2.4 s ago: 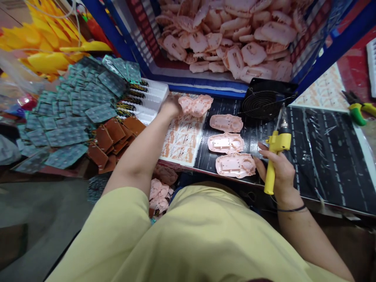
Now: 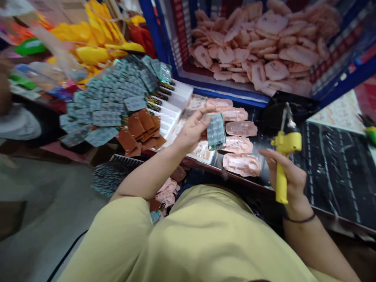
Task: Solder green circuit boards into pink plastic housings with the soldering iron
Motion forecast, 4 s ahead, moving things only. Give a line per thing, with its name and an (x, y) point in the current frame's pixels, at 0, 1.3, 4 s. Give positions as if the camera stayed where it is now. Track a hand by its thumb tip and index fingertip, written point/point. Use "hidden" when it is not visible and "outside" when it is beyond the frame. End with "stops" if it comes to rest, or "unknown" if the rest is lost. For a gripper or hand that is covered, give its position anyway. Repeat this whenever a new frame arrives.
yellow soldering iron: (284, 150) (293, 159) (306, 205)
green and brown circuit board: (216, 131) (252, 160) (218, 177)
left hand: (214, 117)/(215, 112) (259, 142)/(247, 141) (236, 163)/(235, 165)
right hand: (264, 164)/(265, 154) (258, 169)/(270, 166) (295, 212)/(302, 209)

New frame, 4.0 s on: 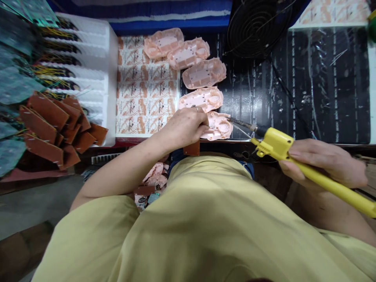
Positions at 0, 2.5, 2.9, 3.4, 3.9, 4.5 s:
yellow soldering iron: (282, 150) (276, 99) (222, 92) (229, 94) (229, 94) (246, 89)
left hand: (205, 126)/(205, 129) (208, 123)/(203, 125) (202, 113)/(202, 107) (79, 99)/(91, 102) (43, 75)/(56, 78) (192, 94)/(194, 97)
right hand: (271, 161)/(278, 155) (253, 127)/(257, 105) (220, 114)/(213, 108) (225, 116)/(213, 107) (227, 118)/(216, 110) (230, 111)/(227, 109)

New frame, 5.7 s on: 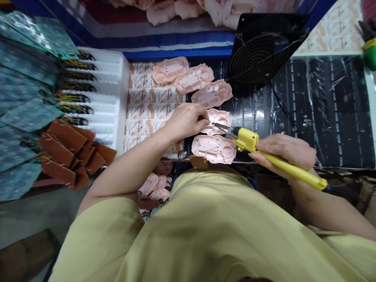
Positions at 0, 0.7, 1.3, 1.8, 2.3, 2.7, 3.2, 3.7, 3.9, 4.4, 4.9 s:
yellow soldering iron: (251, 143) (262, 136) (257, 133) (276, 128) (237, 103) (218, 91) (222, 94) (236, 112) (244, 113) (269, 102) (226, 85)
pink plastic housing: (212, 94) (212, 94) (212, 94) (212, 94) (212, 94) (208, 100) (206, 106) (209, 104) (209, 104) (209, 104) (212, 102)
green and brown circuit board: hidden hidden hidden hidden hidden hidden (7, 131) (197, 124) (207, 128) (192, 118) (184, 106)
left hand: (206, 121)/(206, 123) (205, 120)/(205, 122) (204, 122)/(205, 121) (205, 122)/(206, 122) (206, 122)/(208, 120) (116, 131)/(111, 125) outside/(13, 108) (171, 110)/(183, 104) (200, 115)/(200, 102) (193, 77)/(204, 87) (198, 103)/(202, 103)
right hand: (248, 156)/(254, 153) (260, 145)/(273, 127) (255, 144)/(265, 136) (266, 141)/(277, 136) unknown

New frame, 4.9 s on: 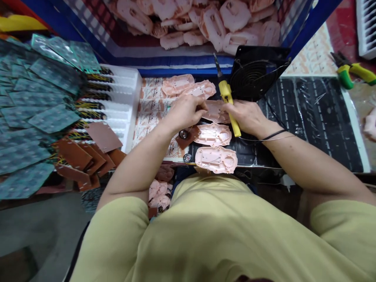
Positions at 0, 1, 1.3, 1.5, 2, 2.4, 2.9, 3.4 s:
yellow soldering iron: (227, 97) (255, 120) (259, 118) (262, 119) (262, 124) (254, 126) (271, 120) (280, 127)
green and brown circuit board: (193, 114) (184, 104) (183, 104) (183, 104) (190, 97) (192, 97) (193, 96) (196, 115)
left hand: (203, 112)/(207, 112) (212, 111)/(213, 111) (212, 111)/(213, 111) (211, 111)/(214, 111) (211, 111)/(215, 109) (213, 115)/(214, 115) (212, 115)/(214, 115) (202, 107)/(201, 102)
right hand: (226, 113)/(223, 109) (251, 129)/(259, 125) (258, 129)/(266, 123) (261, 130)/(269, 121) (259, 134)/(268, 126) (251, 136)/(258, 131) (264, 134)/(272, 129) (259, 153)/(265, 132)

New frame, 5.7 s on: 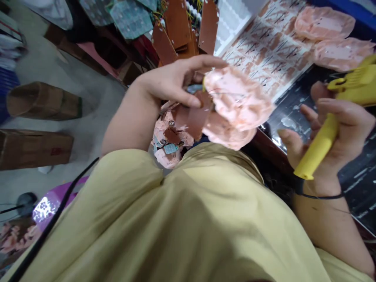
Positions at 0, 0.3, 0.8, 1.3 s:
yellow soldering iron: (347, 96) (340, 107) (328, 109) (323, 111)
pink plastic housing: (228, 132) (182, 134) hidden hidden
pink plastic housing: (232, 118) (184, 127) hidden hidden
pink plastic housing: (238, 96) (184, 118) (191, 116) (190, 115)
green and brown circuit board: (191, 121) (156, 128) (169, 134) (168, 133)
green and brown circuit board: (200, 106) (165, 127) (178, 131) (178, 129)
left hand: (210, 111)/(225, 71) (169, 123)/(184, 106) (180, 122)/(183, 112) (180, 105)/(176, 106)
right hand: (273, 136)/(325, 100) (275, 137)/(311, 113) (273, 136)/(296, 116) (272, 136)/(294, 120)

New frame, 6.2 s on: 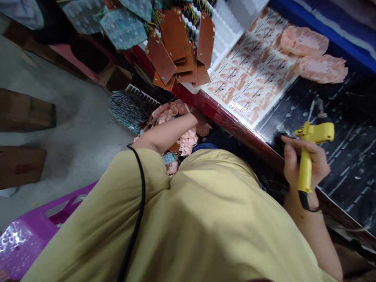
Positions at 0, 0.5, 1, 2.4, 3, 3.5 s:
yellow soldering iron: (311, 139) (310, 140) (322, 142) (345, 149) (346, 141) (361, 138)
pink plastic housing: (323, 68) (323, 68) (323, 68) (303, 140) (293, 137) (296, 137)
pink plastic housing: (304, 42) (304, 42) (304, 42) (287, 95) (286, 102) (286, 102)
green and brown circuit board: (206, 39) (206, 39) (206, 39) (206, 39) (207, 37) (250, 6)
right hand: (283, 148)/(292, 142) (283, 148)/(290, 143) (291, 150)/(300, 146) (301, 158)/(317, 147) (292, 154)/(317, 139) (306, 147)/(328, 139)

